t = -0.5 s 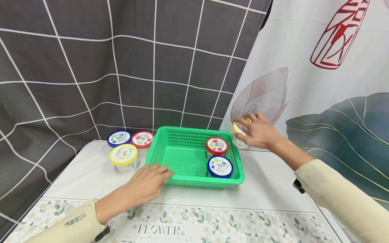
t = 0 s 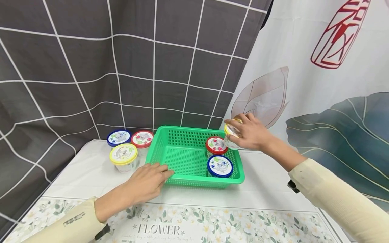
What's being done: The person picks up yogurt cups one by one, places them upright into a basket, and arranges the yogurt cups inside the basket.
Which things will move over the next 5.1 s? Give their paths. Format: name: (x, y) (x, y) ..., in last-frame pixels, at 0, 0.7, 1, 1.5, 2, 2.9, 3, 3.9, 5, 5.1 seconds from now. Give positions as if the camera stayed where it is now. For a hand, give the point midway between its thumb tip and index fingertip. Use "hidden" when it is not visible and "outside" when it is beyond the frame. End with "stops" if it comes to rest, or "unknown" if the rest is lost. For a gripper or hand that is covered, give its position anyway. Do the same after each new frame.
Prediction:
yogurt cup with yellow lid: (233, 134) (222, 136) (218, 137) (209, 141) (202, 146) (193, 160) (192, 161) (191, 163) stops
right hand: (229, 129) (217, 132) (212, 134) (203, 138) (196, 144) (186, 157) (186, 159) (185, 162) stops

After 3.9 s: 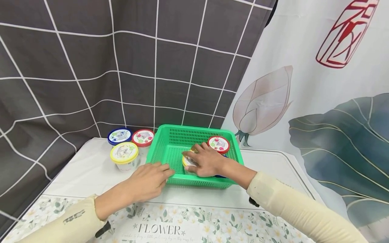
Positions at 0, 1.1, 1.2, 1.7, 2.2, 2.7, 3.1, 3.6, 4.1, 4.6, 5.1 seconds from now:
left hand: (171, 178) (172, 177) (172, 176) (173, 171) (154, 152) (138, 148) (137, 153) (136, 154) (138, 154) (136, 158) (136, 158)
right hand: (186, 162) (186, 165) (186, 164) (188, 158) (200, 160) (221, 170) (228, 181) stops

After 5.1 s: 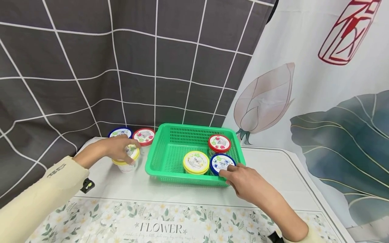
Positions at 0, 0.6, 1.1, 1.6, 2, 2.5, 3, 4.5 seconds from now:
yogurt cup with yellow lid: (126, 156) (126, 157) (121, 153) (117, 146) (123, 143) (134, 139) (145, 141) (167, 154)
left hand: (137, 158) (136, 156) (131, 153) (127, 146) (133, 142) (144, 140) (155, 142) (177, 156)

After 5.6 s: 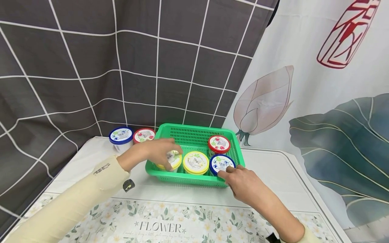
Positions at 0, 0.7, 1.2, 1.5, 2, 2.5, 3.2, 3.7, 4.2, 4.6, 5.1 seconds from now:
left hand: (179, 164) (181, 165) (182, 164) (182, 163) (183, 155) (177, 143) (158, 132) (142, 133) (130, 134) stops

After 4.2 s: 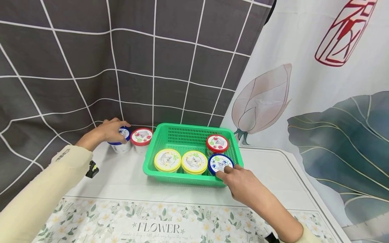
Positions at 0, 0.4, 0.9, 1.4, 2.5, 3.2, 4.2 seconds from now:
yogurt cup with blue lid: (120, 140) (120, 140) (121, 140) (120, 140) (115, 137) (120, 129) (132, 123)
left hand: (127, 135) (127, 136) (127, 138) (127, 137) (123, 132) (129, 124) (141, 118)

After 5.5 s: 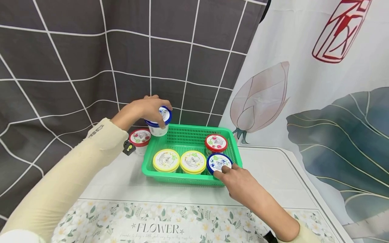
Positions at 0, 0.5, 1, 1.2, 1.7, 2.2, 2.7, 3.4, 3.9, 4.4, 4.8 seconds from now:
yogurt cup with blue lid: (159, 121) (168, 122) (173, 125) (175, 128) (183, 135) (188, 139) (189, 142) (190, 143) stops
left hand: (170, 118) (178, 120) (184, 123) (186, 125) (194, 132) (199, 136) (200, 141) (202, 142) (204, 143) (202, 141) (197, 140)

